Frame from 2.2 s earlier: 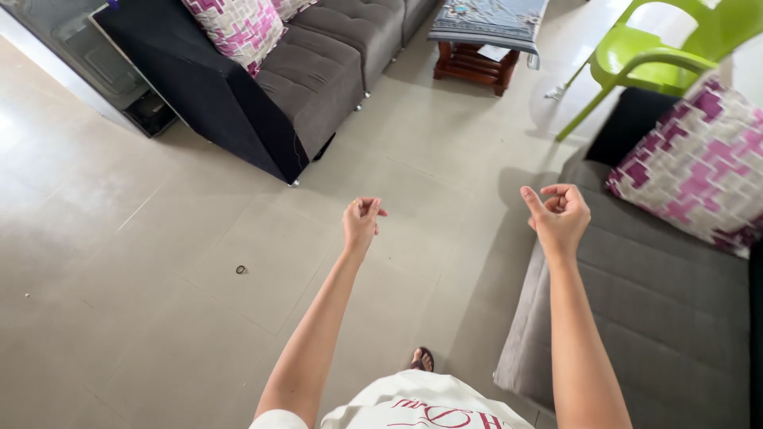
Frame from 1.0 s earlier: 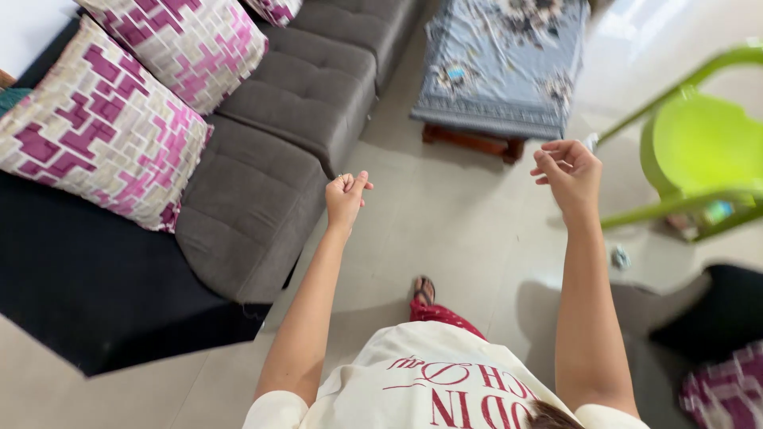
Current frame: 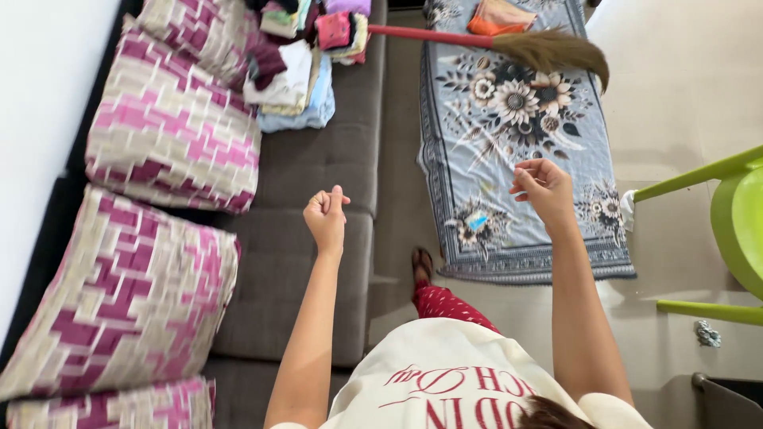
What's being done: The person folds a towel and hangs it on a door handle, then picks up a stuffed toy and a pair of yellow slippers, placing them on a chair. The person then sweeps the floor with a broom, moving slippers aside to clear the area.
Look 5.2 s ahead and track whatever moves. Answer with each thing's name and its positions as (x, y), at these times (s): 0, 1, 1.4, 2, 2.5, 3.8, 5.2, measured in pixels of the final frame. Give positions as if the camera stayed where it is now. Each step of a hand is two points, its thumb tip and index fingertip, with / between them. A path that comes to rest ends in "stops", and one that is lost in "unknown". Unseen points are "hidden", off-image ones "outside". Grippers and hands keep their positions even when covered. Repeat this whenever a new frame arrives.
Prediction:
folded orange and tan cloth: (501, 17) (501, 17) (501, 17) (496, 25) outside (500, 144) (340, 27)
small blue and white packet: (477, 220) (477, 220) (477, 220) (477, 220) (477, 220) (472, 217) outside
left hand: (336, 187)/(328, 214) (453, 36)/(444, 36) (464, 42)/(459, 40) (474, 38)/(468, 43) outside (502, 133)/(502, 135) outside/(310, 2)
right hand: (519, 171)/(518, 169) (533, 80)/(532, 83) (515, 84)/(523, 86) (519, 102)/(528, 106) (493, 120)/(489, 120) (467, 209)/(470, 222) outside

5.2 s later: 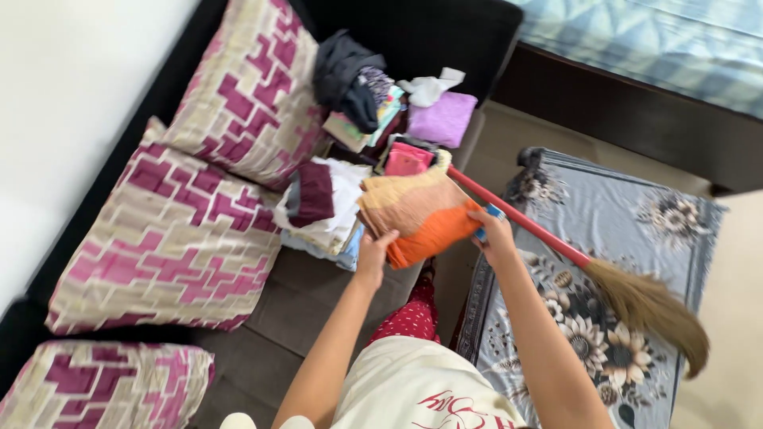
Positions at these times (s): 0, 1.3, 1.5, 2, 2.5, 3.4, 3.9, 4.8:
grass broom with red handle: (577, 257) (577, 257) (577, 257) (577, 257) (577, 257) (577, 257) (575, 254) (636, 312)
grey floral tablecloth: (590, 328) (590, 328) (590, 328) (590, 328) (590, 328) (590, 328) (590, 328) (589, 351)
folded orange and tan cloth: (417, 216) (300, 210) (300, 210) (300, 210) (300, 210) (300, 210) hidden hidden
small blue and white packet: (490, 218) (385, 211) (390, 218) (397, 208) (397, 208) (397, 208) (397, 208) hidden
thin red pen: hidden (416, 181) (419, 186) (409, 198) (402, 170) (486, 183) (524, 194) hidden
left hand: (395, 233)/(390, 218) (380, 210)/(379, 213) (387, 216)/(384, 221) (385, 205)/(380, 193) (400, 174)/(403, 176) (489, 184)/(484, 188) (528, 201)/(521, 190) (555, 234)/(550, 232)
right hand: (472, 213)/(477, 211) (421, 184)/(418, 182) (419, 188)/(420, 194) (414, 202)/(413, 201) (423, 167)/(420, 173) (527, 250)/(532, 251) (535, 237)/(544, 239) (590, 297)/(610, 315)

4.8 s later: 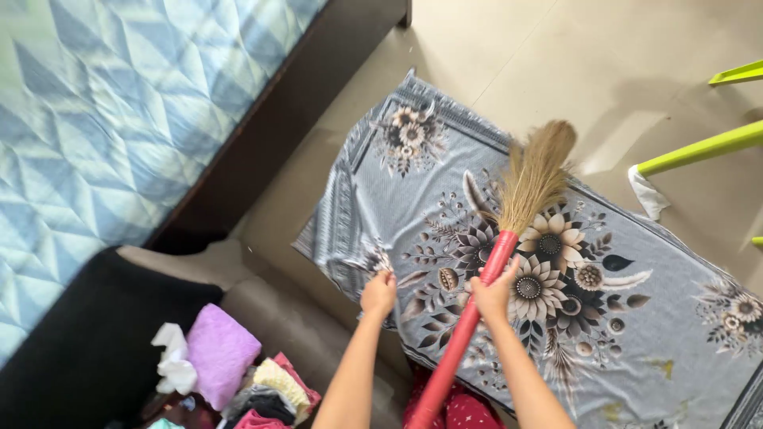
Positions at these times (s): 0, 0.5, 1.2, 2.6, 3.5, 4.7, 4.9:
grass broom with red handle: (504, 245) (616, 359) outside outside outside hidden hidden
grey floral tablecloth: (536, 286) (572, 340) outside hidden outside outside outside
left hand: (392, 278)/(390, 275) (460, 305)/(452, 295) unknown
right hand: (475, 282)/(501, 262) (578, 389)/(580, 382) outside outside outside unknown

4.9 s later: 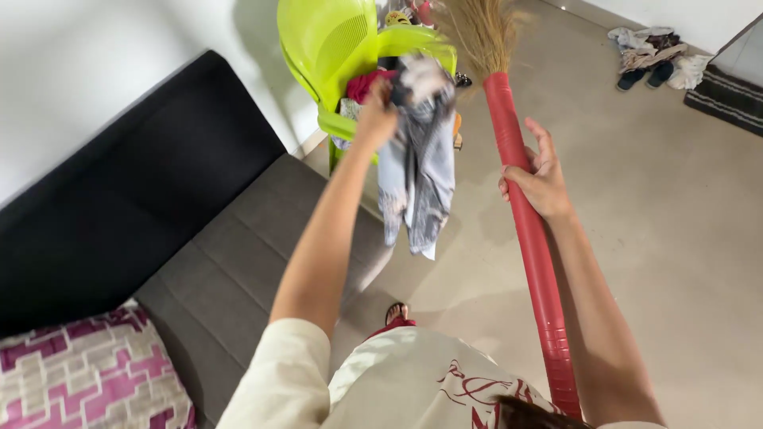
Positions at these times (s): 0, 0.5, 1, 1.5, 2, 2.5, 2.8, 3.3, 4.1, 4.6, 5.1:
grass broom with red handle: (501, 95) (466, 1) outside (366, 75) (387, 185) (424, 341) outside outside outside outside outside
grey floral tablecloth: (417, 155) (401, 91) (398, 104) (398, 104) (398, 104) hidden hidden hidden hidden hidden hidden
thin red pen: hidden (339, 38) (378, 79) hidden hidden hidden hidden hidden outside hidden hidden
left hand: (393, 106)/(386, 84) (349, 51)/(343, 45) (363, 47)/(348, 65) (292, 56)/(304, 57) (256, 245)/(242, 234) outside outside outside outside outside unknown
right hand: (504, 174)/(527, 123) (478, 61)/(487, 21) (469, 29)/outside (421, 89)/(396, 68) (400, 195)/(371, 204) (408, 309)/(398, 335) (375, 379)/(373, 396) outside outside outside outside

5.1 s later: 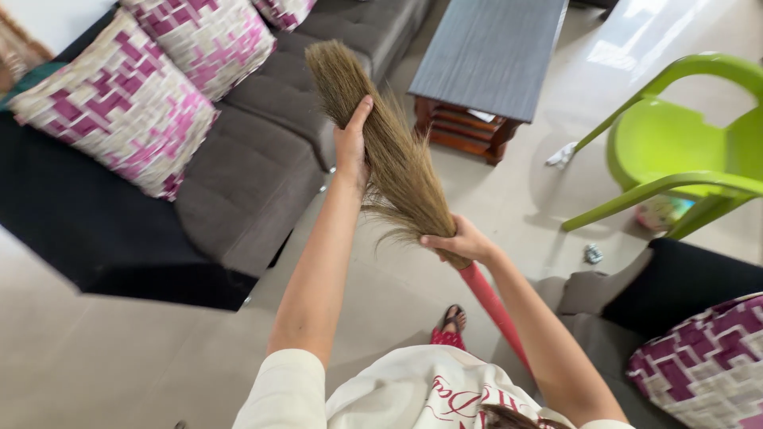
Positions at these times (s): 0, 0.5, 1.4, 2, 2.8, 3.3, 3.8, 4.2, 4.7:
grass broom with red handle: (467, 271) (581, 202) (680, 96) outside outside outside outside outside outside
left hand: (367, 98)/(367, 92) (500, 7)/outside outside outside outside outside outside outside outside
right hand: (426, 243)/(430, 238) (535, 168)/(533, 170) (653, 42)/(650, 64) outside outside outside outside unknown

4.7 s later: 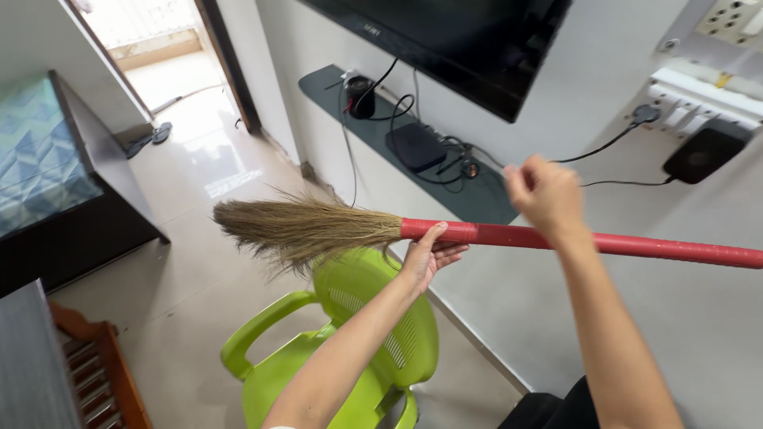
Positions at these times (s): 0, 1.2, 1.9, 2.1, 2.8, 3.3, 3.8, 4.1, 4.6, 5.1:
grass broom with red handle: (414, 229) (3, 290) (71, 212) (102, 185) (167, 167) (216, 151) (259, 149) (244, 135) (230, 137) (239, 129)
left hand: (440, 224)/(450, 231) (48, 294)/(75, 292) (71, 210)/(98, 214) (65, 169)/(87, 176) (167, 111)/(179, 119) (231, 96)/(243, 105) (305, 81)/(309, 80) (343, 81)/(348, 68) (356, 92)/(365, 81) (355, 88)/(359, 83)
right hand: (511, 170)/(526, 183) (64, 357)/(99, 335) (87, 232)/(100, 210) (107, 206)/(119, 187) (144, 137)/(177, 131) (216, 112)/(245, 106) (285, 119)/(312, 118) (277, 117)/(303, 119) (267, 124)/(293, 132) (273, 114)/(298, 123)

